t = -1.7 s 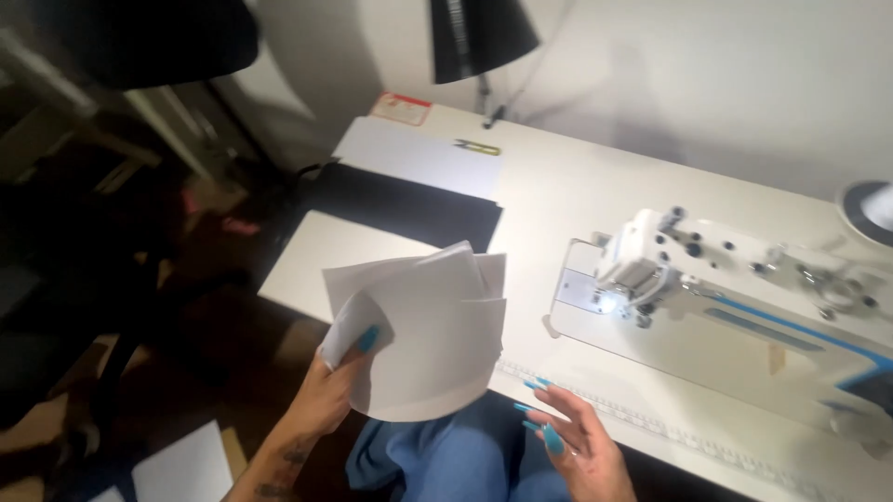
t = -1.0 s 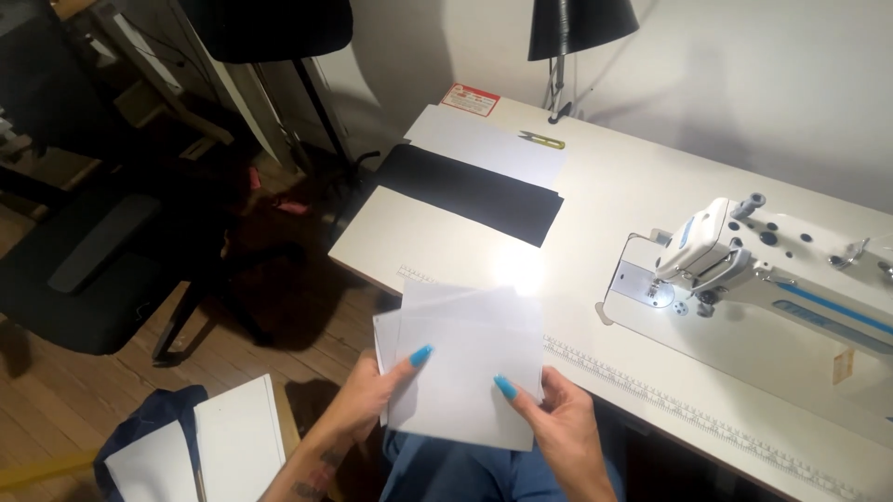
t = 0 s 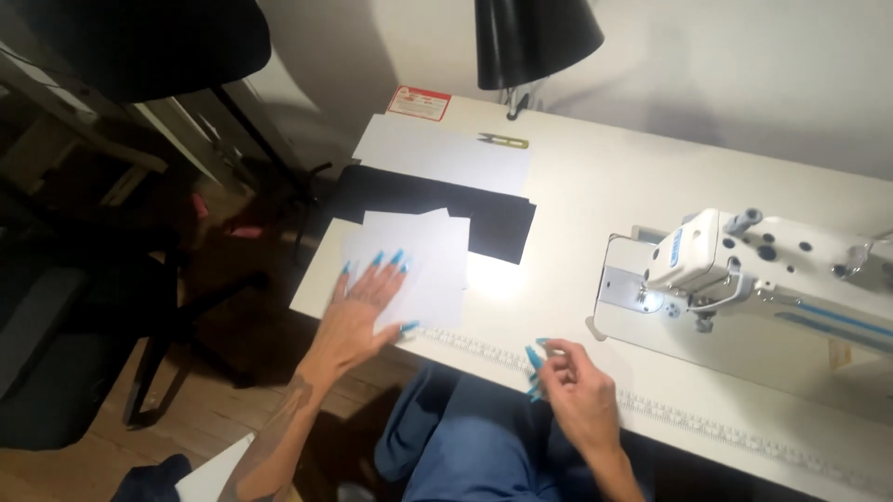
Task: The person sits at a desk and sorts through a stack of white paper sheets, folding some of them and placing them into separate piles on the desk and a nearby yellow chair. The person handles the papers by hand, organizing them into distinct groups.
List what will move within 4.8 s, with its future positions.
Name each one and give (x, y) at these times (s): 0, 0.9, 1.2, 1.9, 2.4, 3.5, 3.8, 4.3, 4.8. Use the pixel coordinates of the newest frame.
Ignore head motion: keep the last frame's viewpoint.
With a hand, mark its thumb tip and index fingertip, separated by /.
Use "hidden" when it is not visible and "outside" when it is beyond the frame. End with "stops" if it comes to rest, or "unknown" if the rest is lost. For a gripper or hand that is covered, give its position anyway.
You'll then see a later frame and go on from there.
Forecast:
stack of white sheets: (407, 271) (393, 293) (387, 281) stops
single white sheet: hidden hidden (392, 299) (503, 342) (631, 450) (556, 398) (532, 418) (552, 449) (574, 452)
left hand: (406, 324)/(400, 270) (375, 298)/(375, 254) (386, 364)/(397, 300) (516, 392)/(524, 368) (615, 388)/(603, 346) (474, 402)/(497, 414) (514, 413)/(515, 428) (524, 425)/(518, 456) (549, 420)/(547, 435)
right hand: (539, 368)/(543, 351) (411, 401)/(413, 329) (454, 397)/(469, 334) (556, 399)/(551, 364) (655, 446)/(633, 452) (603, 455)/(595, 443) outside/(603, 442) (582, 444)/(565, 434) (608, 447)/(593, 449)

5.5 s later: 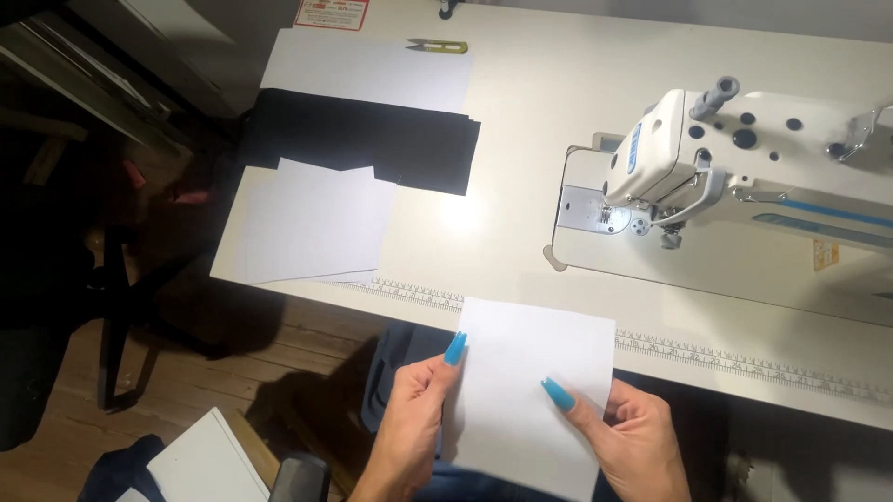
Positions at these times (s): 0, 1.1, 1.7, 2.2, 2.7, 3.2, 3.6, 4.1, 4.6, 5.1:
single white sheet: (529, 396) (507, 402) (501, 433) (438, 409) (336, 464) (209, 467) (154, 495) (211, 479) (176, 496) outside
left hand: (464, 352)/(481, 393) (434, 415)/(439, 402) (437, 424)/(417, 453) (368, 395)/(377, 364) (211, 458)/(248, 418) outside/(103, 444) outside/(40, 470) outside/(87, 484) outside/(74, 490) outside
right hand: (555, 396)/(549, 388) (583, 449)/(557, 435) (575, 449)/(568, 454) (490, 375)/(479, 363) (400, 410)/(389, 366) (260, 372)/(262, 342) (222, 390)/(234, 370) (294, 395)/(289, 364) (242, 400)/(245, 377) (206, 397)/(210, 377)

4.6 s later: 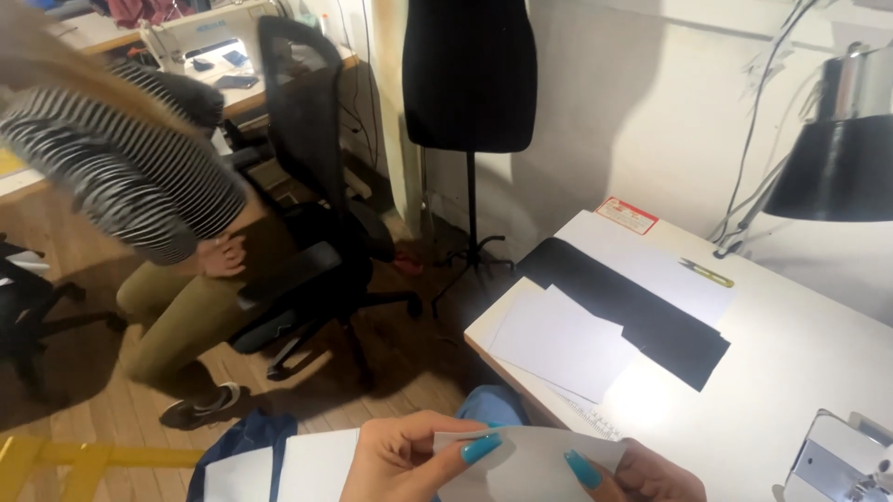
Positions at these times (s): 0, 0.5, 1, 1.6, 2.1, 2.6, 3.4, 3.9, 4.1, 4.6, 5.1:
single white sheet: (526, 473) (486, 471) (478, 484) outside outside outside outside outside outside outside outside
left hand: (480, 440)/(490, 425) (434, 448)/(442, 429) (424, 452)/(436, 439) (521, 414)/(538, 463) (666, 429)/(656, 473) outside (767, 448)/(723, 472) (753, 482)/(743, 486) (723, 459)/(729, 479) (654, 443)/(656, 465) (768, 485)/(743, 485)
right hand: (581, 439)/(578, 425) (542, 421)/(538, 410) (526, 450)/(522, 437) (664, 494)/outside outside outside outside outside outside outside outside

